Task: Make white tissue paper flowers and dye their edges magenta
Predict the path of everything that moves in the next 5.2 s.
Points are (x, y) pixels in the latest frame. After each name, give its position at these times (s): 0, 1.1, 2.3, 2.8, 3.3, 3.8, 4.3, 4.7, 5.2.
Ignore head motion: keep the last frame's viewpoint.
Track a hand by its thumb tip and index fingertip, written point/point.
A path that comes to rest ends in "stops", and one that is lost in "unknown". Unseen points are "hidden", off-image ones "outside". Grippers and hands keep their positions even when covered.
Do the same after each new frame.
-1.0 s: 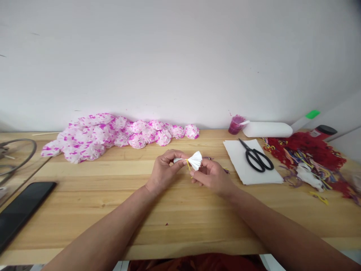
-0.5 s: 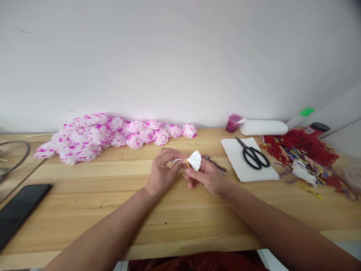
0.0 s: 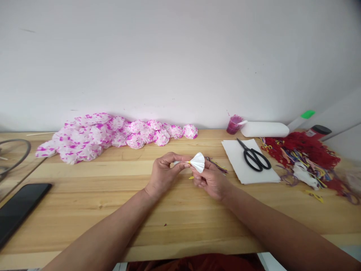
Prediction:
white pleated tissue paper: (196, 162) (199, 165) (193, 171) (191, 169) (195, 176) (196, 179) (193, 177) stops
yellow yarn piece: (190, 163) (197, 165) hidden (199, 175) (194, 168) (194, 171) (195, 165) stops
left hand: (190, 164)/(189, 161) (189, 165)/(181, 144) (188, 167)/(192, 168) (188, 167)/(190, 168) (193, 167)/(194, 167) (194, 173)/(192, 173) (192, 168)/(189, 169) (193, 169)/(190, 170) (193, 166)/(189, 169)
right hand: (190, 168)/(192, 167) (200, 171)/(197, 164) (193, 168)/(196, 169) (193, 167)/(196, 168) (195, 163)/(198, 168) (192, 165)/(197, 170) (197, 156)/(198, 165) (198, 158)/(199, 165) (200, 155)/(200, 164)

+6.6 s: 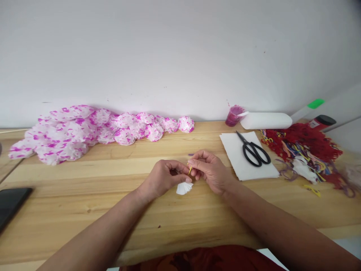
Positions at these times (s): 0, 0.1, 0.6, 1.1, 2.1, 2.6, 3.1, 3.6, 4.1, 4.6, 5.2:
white pleated tissue paper: (184, 187) (183, 188) (188, 183) (188, 183) (185, 180) (189, 177) (189, 176) (189, 175) (189, 182) stops
yellow yarn piece: (190, 171) (189, 171) (186, 170) (187, 178) (187, 174) (187, 172) (187, 171) (187, 170) (187, 174) stops
left hand: (193, 180)/(189, 175) (193, 180)/(189, 177) (190, 173)/(180, 172) (186, 178)/(185, 179) (184, 172)/(185, 175) (184, 170)/(184, 174) (183, 170)/(183, 174) (184, 172)/(183, 174) (185, 177)/(185, 178) stops
right hand: (188, 161)/(193, 161) (189, 161)/(192, 161) (193, 173)/(193, 171) (191, 173)/(190, 167) (189, 174)/(188, 170) (186, 170)/(184, 170) (186, 168)/(184, 169) (188, 168)/(189, 167) (190, 172)/(193, 173) (193, 169)/(195, 169) (196, 164)/(195, 159)

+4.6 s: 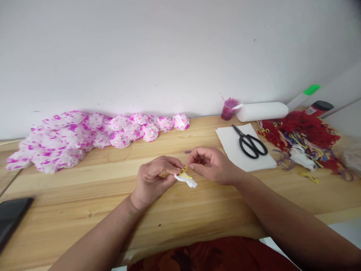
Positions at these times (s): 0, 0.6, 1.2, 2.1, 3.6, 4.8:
white pleated tissue paper: (186, 179) (185, 179) (186, 177) (180, 181) (177, 174) (175, 166)
yellow yarn piece: (184, 172) (184, 171) (185, 171) (174, 175) (164, 161) (163, 153)
left hand: (180, 174)/(179, 176) (179, 174)/(179, 176) (179, 173)/(179, 174) (169, 171)/(169, 170) (174, 161)/(170, 161) (175, 154)/(170, 156)
right hand: (188, 167)/(191, 167) (191, 162)/(190, 156) (195, 167)/(187, 154) (192, 177)/(186, 174) (189, 177)/(187, 183) (184, 170)/(185, 173)

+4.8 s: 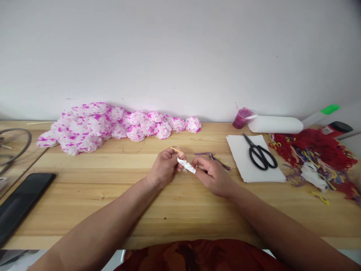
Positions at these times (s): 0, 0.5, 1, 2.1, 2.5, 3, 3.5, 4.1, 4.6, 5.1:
white pleated tissue paper: (186, 166) (183, 171) (182, 175) (187, 180) (190, 176) (188, 176) (195, 170) (195, 176) (194, 177) (187, 173)
yellow yarn piece: (176, 151) (177, 152) (185, 159) (190, 163) (190, 165) (194, 169) (194, 166) (194, 170) (196, 172) (190, 166)
left hand: (188, 154)/(182, 155) (186, 154)/(181, 155) (191, 161)/(185, 159) (196, 172)/(191, 170) (194, 175)/(188, 172) (189, 168)/(191, 171) (189, 167)/(190, 171) (191, 170)/(191, 171) (192, 172)/(191, 172) (188, 163)/(186, 164)
right hand: (194, 170)/(195, 174) (196, 173)/(194, 175) (199, 169)/(198, 171) (194, 172)/(195, 172) (197, 179)/(198, 181) (195, 171)/(190, 164) (196, 167)/(195, 162) (195, 171)/(199, 170) (204, 168)/(197, 159) (201, 168)/(199, 171)

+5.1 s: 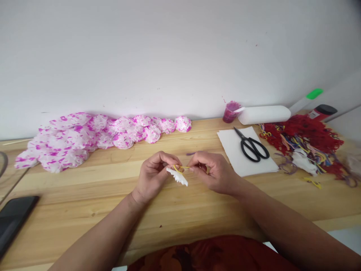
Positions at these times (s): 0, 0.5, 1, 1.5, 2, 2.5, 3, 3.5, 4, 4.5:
white pleated tissue paper: (177, 176) (172, 170) (176, 170) (177, 172) (179, 172) (179, 164) (182, 165) (180, 168) (179, 166) (184, 167)
yellow yarn piece: (180, 169) (174, 167) (179, 157) hidden hidden hidden hidden hidden hidden hidden
left hand: (177, 166)/(175, 167) (174, 162)/(170, 161) (180, 160)/(175, 161) (178, 158)/(175, 154) (176, 161)/(177, 156) (182, 169)/(181, 165) (185, 173)/(185, 168) (185, 172)/(185, 168) (186, 174)/(185, 163) (188, 175)/(186, 158)
right hand: (192, 169)/(190, 172) (193, 179)/(190, 188) (192, 164)/(188, 163) (183, 177)/(179, 167) (181, 174)/(184, 176) (186, 167)/(186, 171) (188, 163)/(184, 165) (189, 163)/(184, 165) (190, 166)/(184, 155) (188, 167)/(181, 160)

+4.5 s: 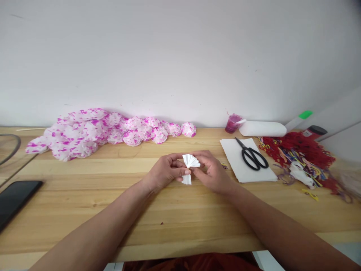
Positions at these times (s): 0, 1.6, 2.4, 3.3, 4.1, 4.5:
yellow yarn piece: hidden hidden (192, 160) (196, 166) (188, 176) (191, 173)
left hand: (194, 172)/(191, 159) (194, 174)/(187, 171) (189, 161)/(184, 162) (192, 164)/(184, 173) (185, 155)/(181, 168) (184, 154)/(184, 163)
right hand: (193, 166)/(187, 159) (189, 164)/(192, 162) (213, 155)/(209, 158) unknown

